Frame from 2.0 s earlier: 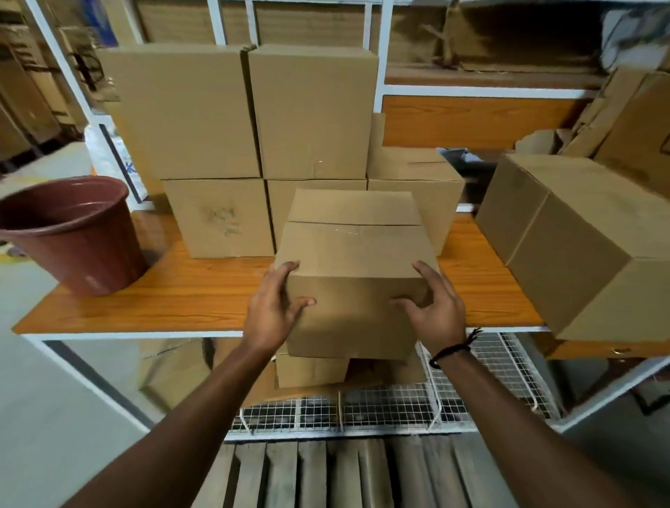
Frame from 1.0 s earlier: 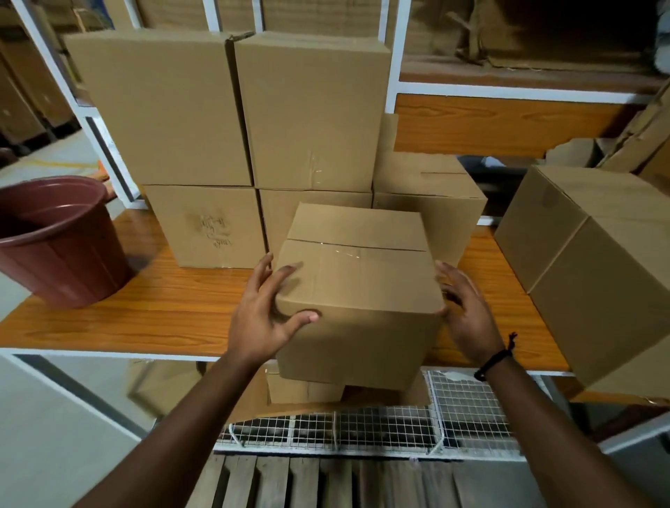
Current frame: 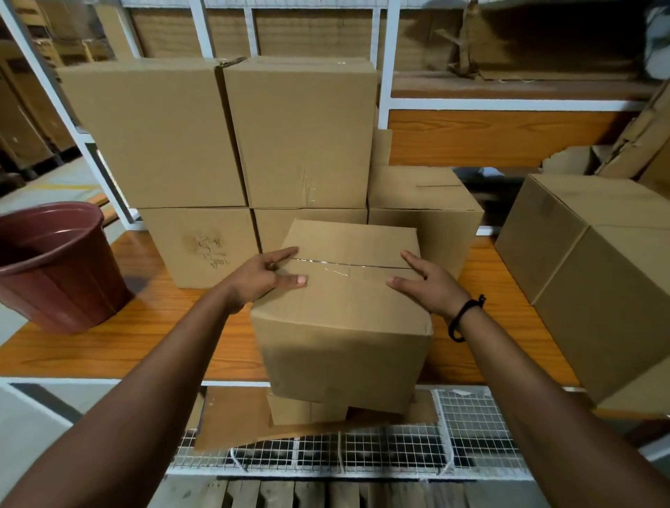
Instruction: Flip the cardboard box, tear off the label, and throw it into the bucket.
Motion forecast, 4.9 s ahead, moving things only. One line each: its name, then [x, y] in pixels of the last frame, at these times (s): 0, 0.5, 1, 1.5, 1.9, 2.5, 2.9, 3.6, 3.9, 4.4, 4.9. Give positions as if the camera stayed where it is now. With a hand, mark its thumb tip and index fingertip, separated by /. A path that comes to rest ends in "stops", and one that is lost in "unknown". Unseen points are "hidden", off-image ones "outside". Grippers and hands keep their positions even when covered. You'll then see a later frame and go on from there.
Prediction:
cardboard box: [343, 311] [320, 311] [327, 313] [330, 311] [331, 309] [337, 305] [336, 306] [336, 304] [338, 299] [343, 277] [340, 316]
white barcode label with clear tape: hidden hidden hidden [344, 383] [332, 381] [321, 380] [302, 371] [296, 351] [299, 310] [296, 268] [300, 284]
left hand: [309, 282]/[300, 249] [289, 271]/[293, 242] [299, 344]/[310, 292] [268, 307]/[273, 280] [262, 314]/[262, 275] [295, 375]/[308, 345] [284, 368]/[292, 333] [291, 366]/[283, 316] [292, 326]/[279, 267] [291, 286]/[277, 226] [299, 293]/[289, 254]
right hand: [387, 278]/[403, 248] [382, 276]/[398, 264] [416, 308]/[415, 254] [394, 325]/[409, 280] [394, 330]/[412, 282] [404, 351]/[403, 305] [383, 377]/[393, 321] [382, 364]/[396, 309] [399, 336]/[412, 267] [414, 273]/[420, 223] [390, 284]/[400, 253]

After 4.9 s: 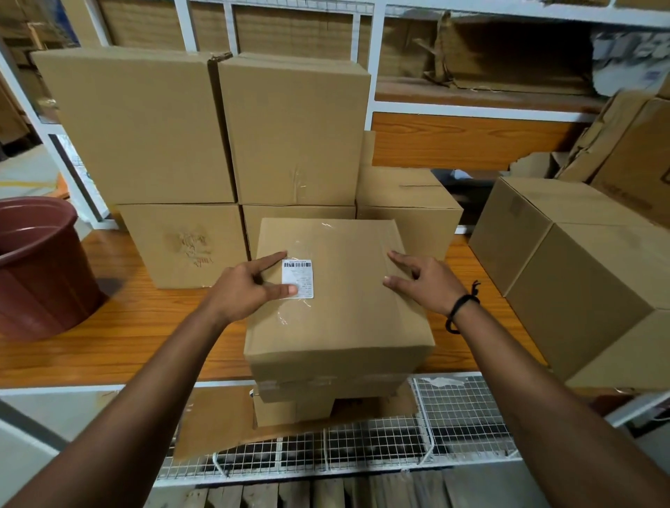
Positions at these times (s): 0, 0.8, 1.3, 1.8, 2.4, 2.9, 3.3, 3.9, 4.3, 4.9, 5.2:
cardboard box: [338, 309] [333, 307] [328, 308] [329, 307] [327, 308] stops
white barcode label with clear tape: [297, 279] [300, 264] stops
left hand: [299, 287]/[286, 249] [279, 263]/[276, 239] stops
right hand: [385, 276]/[392, 247] [336, 264]/[322, 252] [297, 272]/[288, 252] [316, 264]/[295, 253] [330, 247]/[314, 254] [318, 251]/[319, 251] [325, 245]/[320, 248] [327, 247]/[316, 254] [332, 253]/[312, 259] [329, 239]/[318, 247] [334, 238]/[322, 246]

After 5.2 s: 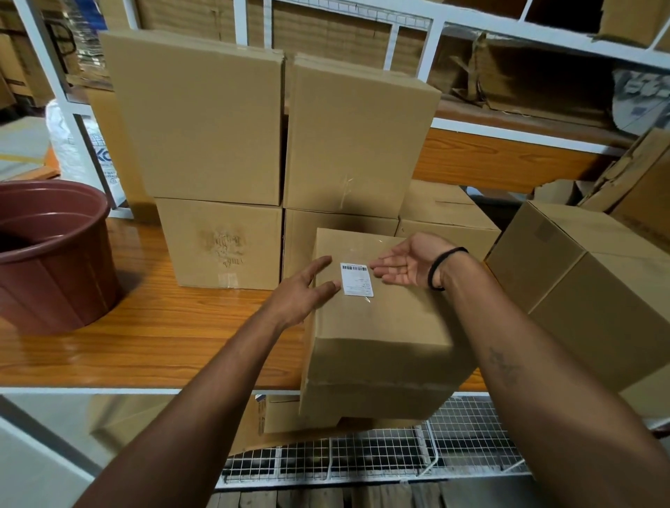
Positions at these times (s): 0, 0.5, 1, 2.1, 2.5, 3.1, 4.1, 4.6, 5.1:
right hand: [392, 253]/[376, 260] [390, 253]/[373, 262] [379, 254]/[349, 262] [365, 253]/[343, 263] [364, 254]/[344, 262] [385, 267]/[368, 274] [392, 299]/[371, 298] [386, 291]/[376, 284] [372, 290]/[375, 276]

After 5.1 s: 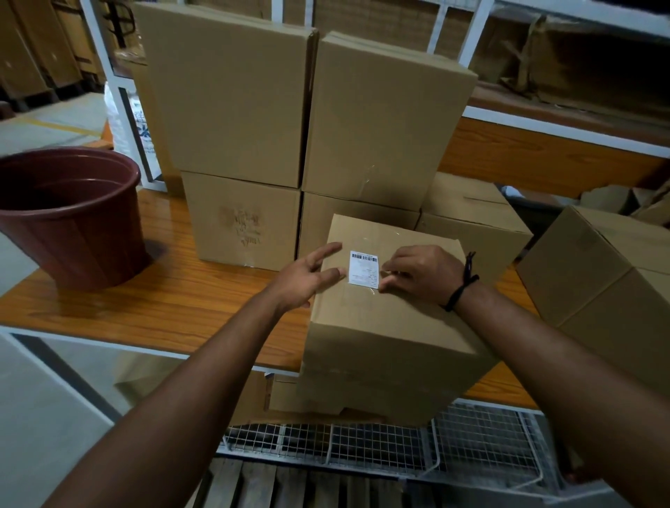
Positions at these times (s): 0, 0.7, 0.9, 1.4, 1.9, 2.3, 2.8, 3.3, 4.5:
white barcode label with clear tape: [364, 270] [363, 269] [363, 270] [363, 268] [363, 268] [367, 263] [393, 257] [366, 234] [174, 198]
left hand: [343, 266]/[340, 238] [343, 265]/[340, 238] [346, 267]/[342, 238] [346, 267]/[342, 237] [342, 267]/[340, 239] [348, 267]/[343, 238] [347, 267]/[343, 240] [351, 231]/[351, 235] [172, 199]/[168, 210]
right hand: [378, 281]/[384, 267] [378, 276]/[381, 268] [380, 279]/[380, 271] [381, 278]/[373, 268] [379, 255]/[382, 265] [373, 258]/[374, 261] [399, 255]/[403, 255] [377, 233]/[378, 233] [184, 198]/[188, 191]

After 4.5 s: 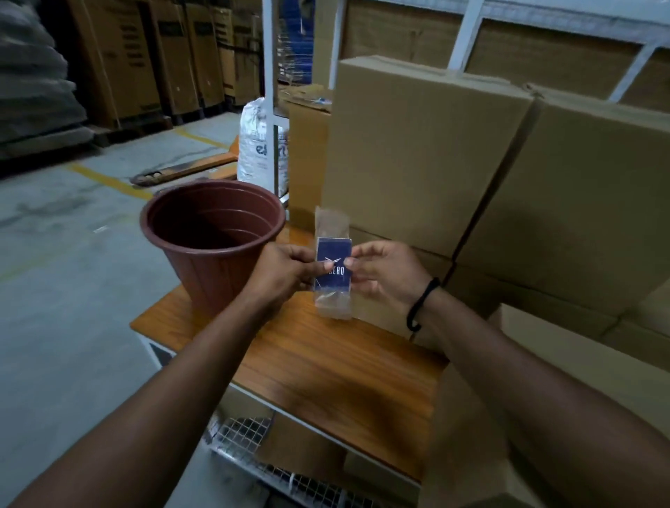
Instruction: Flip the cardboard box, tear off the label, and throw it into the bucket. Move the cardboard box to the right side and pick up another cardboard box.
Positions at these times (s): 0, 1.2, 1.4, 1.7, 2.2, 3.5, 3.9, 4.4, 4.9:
cardboard box: [555, 419] [555, 419] [555, 419] [555, 419] [561, 464] [553, 450] [599, 470] [508, 454] [503, 450]
left hand: [332, 266]/[322, 273] [237, 260]/[244, 247] [323, 292]/[331, 270] [455, 357]/[459, 320] [555, 451]/[554, 409] outside/[544, 458] [620, 503]/[626, 382] [517, 402]/[511, 340] [487, 395]/[487, 340]
right hand: [345, 267]/[348, 258] [284, 216]/[287, 209] [362, 234]/[371, 227] [500, 308]/[511, 296] outside outside outside [659, 466]/[655, 420] [629, 462]/[647, 412]

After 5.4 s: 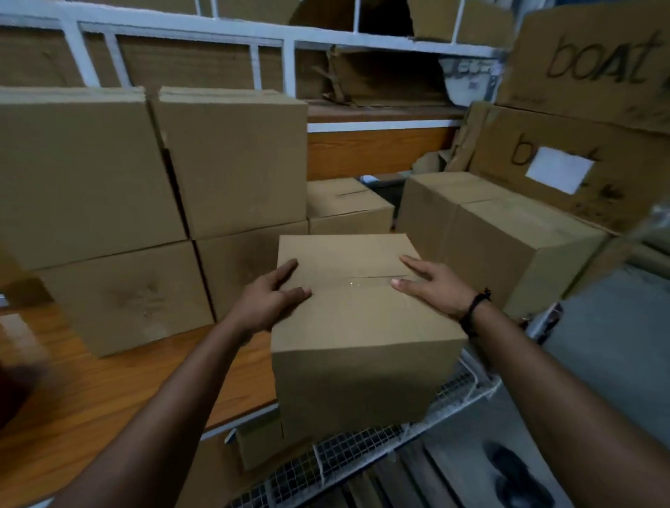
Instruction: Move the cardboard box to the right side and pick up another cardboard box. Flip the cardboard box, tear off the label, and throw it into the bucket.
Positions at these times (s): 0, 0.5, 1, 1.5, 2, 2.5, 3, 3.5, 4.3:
cardboard box: [361, 330] [441, 235] [495, 159] [479, 146] [469, 156] [479, 150] [474, 154] [476, 154] [482, 150]
cardboard box: [349, 207] [349, 207] [349, 207] [349, 207] [349, 207] [349, 207] [349, 207] [349, 207] [363, 218]
left hand: [311, 285]/[295, 255] [418, 172]/[406, 151] [494, 92]/[481, 82] [466, 92]/[474, 88] [463, 92]/[457, 93] [497, 137]/[479, 107] [485, 163]/[491, 134] [485, 184]/[493, 153] [361, 227]/[344, 203]
right hand: [391, 280]/[398, 255] [512, 169]/[511, 155] [555, 87]/[548, 82] [518, 90]/[517, 89] [503, 95]/[502, 98] [530, 120]/[533, 101] [507, 161]/[519, 127] [509, 174]/[524, 140] [415, 218]/[420, 188]

